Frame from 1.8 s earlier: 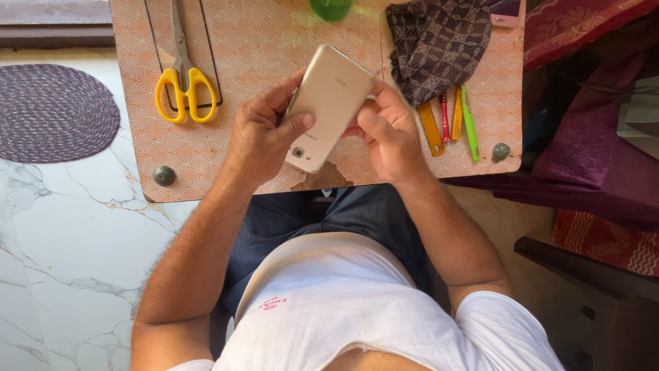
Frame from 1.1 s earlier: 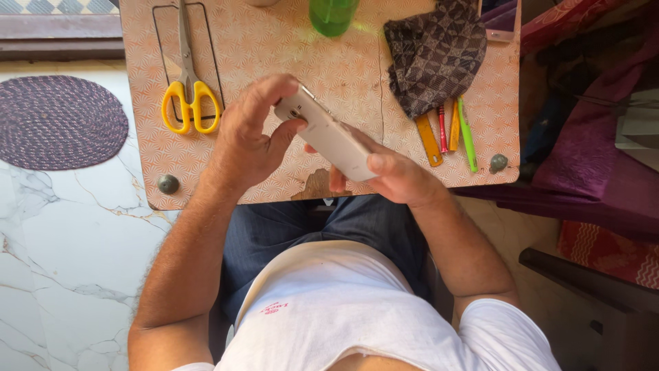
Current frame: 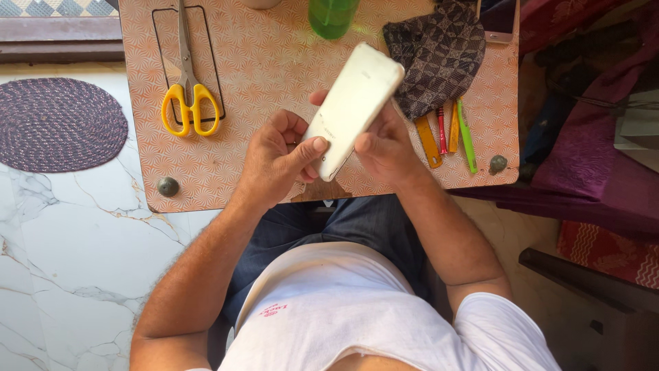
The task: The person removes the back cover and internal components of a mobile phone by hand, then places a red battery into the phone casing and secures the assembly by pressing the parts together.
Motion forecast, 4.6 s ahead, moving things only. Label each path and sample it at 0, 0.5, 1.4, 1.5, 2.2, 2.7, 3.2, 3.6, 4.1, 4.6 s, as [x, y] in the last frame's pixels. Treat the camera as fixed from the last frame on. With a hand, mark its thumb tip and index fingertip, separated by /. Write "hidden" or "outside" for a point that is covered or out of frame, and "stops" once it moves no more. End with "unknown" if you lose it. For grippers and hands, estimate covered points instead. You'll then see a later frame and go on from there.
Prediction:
gold Samsung phone with black battery bay: [351, 110] [322, 112] [299, 118] [298, 122] [325, 119] [317, 117] [326, 121] [331, 123] [330, 121] [354, 114]
pale gold phone back cover: [351, 110] [322, 112] [301, 125] [297, 127] [325, 119] [317, 117] [326, 120] [331, 121] [330, 120] [354, 114]
left hand: [322, 141]/[311, 134] [275, 118]/[276, 96] [295, 131]/[294, 116] [272, 117]/[274, 103] [278, 106]/[286, 81] [266, 96]/[281, 85] [252, 100]/[279, 85] [263, 103]/[280, 94] [267, 106]/[281, 94] [305, 149]/[301, 122]
right hand: [360, 140]/[346, 72] [366, 123]/[349, 66] [310, 138]/[276, 123] [322, 138]/[305, 108] [384, 122]/[391, 104] [355, 152]/[366, 128] [378, 131]/[387, 125] [371, 130]/[385, 126] [368, 129]/[379, 127] [355, 142]/[371, 74]

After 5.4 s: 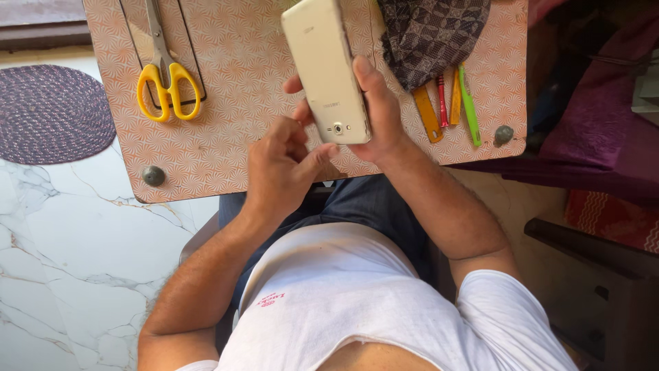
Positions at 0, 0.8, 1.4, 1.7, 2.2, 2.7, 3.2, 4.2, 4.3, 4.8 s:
gold Samsung phone with black battery bay: [326, 70] [304, 107] [303, 114] [303, 121] [300, 124] [305, 122] [302, 111] [300, 110] [300, 110] [315, 97]
pale gold phone back cover: [326, 70] [302, 115] [302, 122] [251, 82] [247, 87] [255, 85] [297, 114] [292, 138] [284, 146] [253, 123]
left hand: [333, 148]/[301, 147] [322, 164]/[335, 147] [318, 171]/[330, 152] [324, 157]/[330, 149] [321, 165]/[324, 159] [324, 168]/[332, 155] [317, 162]/[319, 117] [317, 160]/[314, 134] [315, 160]/[312, 139] [286, 150]/[286, 154]
right hand: [368, 60]/[302, 62] [313, 94]/[286, 95] [307, 108]/[284, 103] [303, 159]/[288, 123] [292, 157]/[278, 118] [305, 109]/[288, 107] [322, 95]/[284, 102] [315, 97]/[283, 104] [318, 98]/[285, 105] [335, 109]/[293, 90]

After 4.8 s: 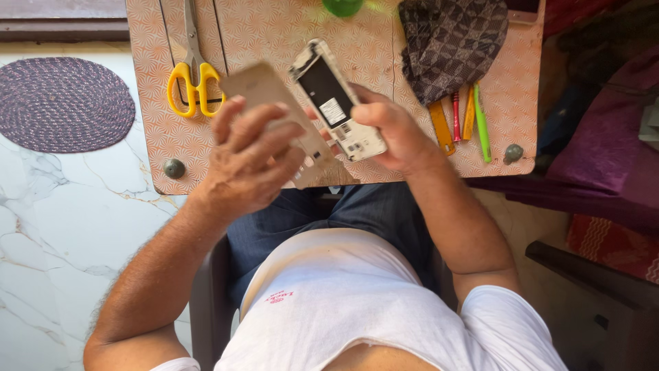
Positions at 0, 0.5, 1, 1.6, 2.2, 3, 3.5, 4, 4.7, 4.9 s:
gold Samsung phone with black battery bay: [337, 101] [368, 95] [327, 134] [326, 138] [198, 96] [199, 107] [291, 110] [309, 99] [310, 111] [306, 113]
pale gold phone back cover: [276, 122] [281, 77] [268, 68] [268, 68] [281, 74] outside [256, 27] stops
brown checkered cloth: [451, 46] [451, 46] [451, 46] [451, 46] [451, 46] [451, 46] [451, 46] [450, 36] [433, 58] [433, 58]
left hand: [303, 151]/[305, 155] [264, 117]/[295, 101] [299, 131]/[305, 115] [296, 127]/[296, 103] [227, 117]/[160, 80] [152, 103]/[211, 78] [256, 98]/[310, 104] [270, 86]/[330, 85] [283, 101]/[319, 108] [281, 104]/[317, 108]
right hand: [356, 114]/[314, 94] [390, 131]/[357, 72] [340, 171]/[328, 118] [337, 161]/[346, 139] [280, 132]/[293, 73] [230, 38]/[225, 9] [360, 110]/[361, 95] [489, 20]/[493, 7] [453, 109]/[455, 99] [412, 151]/[410, 140]

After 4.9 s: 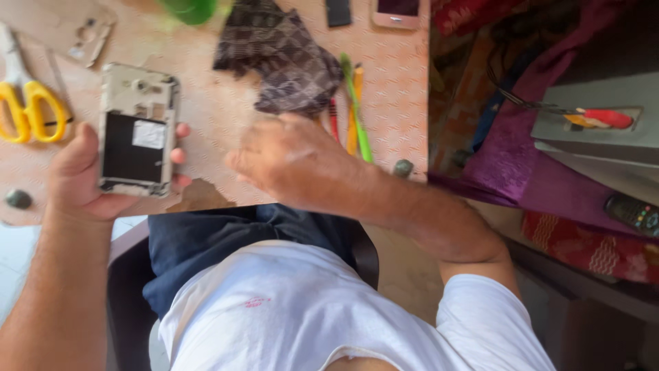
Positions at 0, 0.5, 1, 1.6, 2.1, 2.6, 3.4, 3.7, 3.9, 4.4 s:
gold Samsung phone with black battery bay: [138, 131] [69, 151] [52, 126] [54, 129] outside [104, 143] [102, 131] [101, 129] [115, 126] [99, 129]
left hand: [81, 128]/[163, 121] [87, 130]/[184, 117] [98, 121]/[169, 111] [91, 123]/[169, 112] [54, 148]/[137, 114] [159, 147]/[162, 123] [143, 136]/[120, 101] [144, 134]/[91, 74] [147, 132]/[106, 85] [142, 134]/[96, 87]
right hand: [244, 177]/[238, 165] [252, 143]/[251, 141] [248, 140]/[253, 137] [237, 138]/[242, 135] [229, 157]/[232, 152] [215, 172]/[219, 167] [217, 167]/[222, 157] [218, 168]/[222, 158] [221, 168]/[225, 157] [206, 142]/[224, 85]

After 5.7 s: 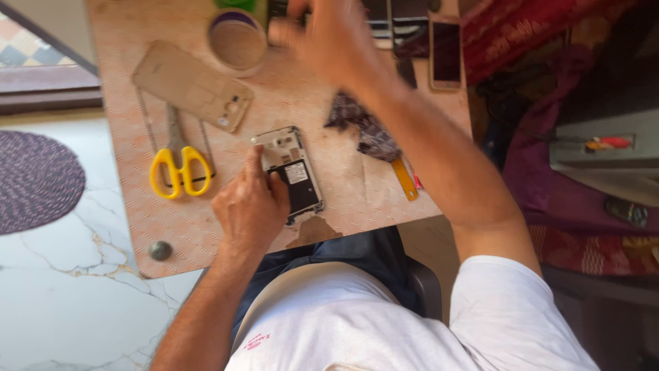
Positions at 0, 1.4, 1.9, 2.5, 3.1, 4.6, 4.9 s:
rose-gold phone with white interior: [446, 53] [361, 166] [339, 162] [340, 176] [372, 175] [413, 141] [406, 135]
rose-gold back cover with sticker: hidden [363, 171] [341, 165] [342, 180] [374, 178] [345, 115] [358, 123]
left hand: [272, 174]/[257, 143] [329, 156]/[321, 119] [295, 148]/[288, 126] [335, 167]/[308, 129] [371, 177]/[345, 153] [332, 71]/[318, 84] [402, 93]/[381, 69]
right hand: [269, 31]/[286, 23] [412, 167]/[357, 171] [363, 232]/[344, 156] [381, 182]/[332, 172] [409, 196]/[355, 158] [438, 156]/[409, 127] [425, 148]/[402, 127]

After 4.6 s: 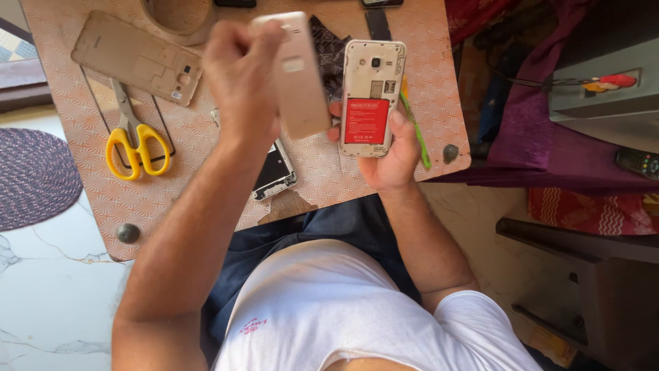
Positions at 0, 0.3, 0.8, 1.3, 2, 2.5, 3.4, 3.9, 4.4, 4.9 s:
gold Samsung phone with black battery bay: [268, 160] [268, 160] [268, 160] [268, 160] [268, 160] [268, 160] [268, 160] [262, 150] stops
rose-gold phone with white interior: [371, 98] [361, 92] [326, 68] [325, 66] [308, 75] [339, 68] [338, 77] stops
rose-gold back cover with sticker: [293, 75] [305, 82] [326, 93] stops
red phone battery: [366, 122] [360, 116] [344, 61] [344, 61] [323, 73] [398, 57] [301, 159] [330, 149] stops
left hand: [273, 26]/[261, 42] [349, 42]/[323, 16] [314, 93]/[300, 69] [316, 100]/[303, 82] [297, 109]/[282, 89] [322, 75]/[313, 50] [244, 155]/[215, 129] [246, 117]/[247, 77] [239, 114]/[240, 87] [255, 141]/[241, 106]
right hand: [398, 111]/[366, 82] [386, 105]/[362, 83] [371, 61]/[395, 50] [344, 72]/[362, 42] [323, 75]/[338, 49] [399, 56]/[417, 36] [295, 159]/[293, 138] [340, 139]/[325, 122] [344, 137]/[324, 121] [344, 136]/[326, 119]

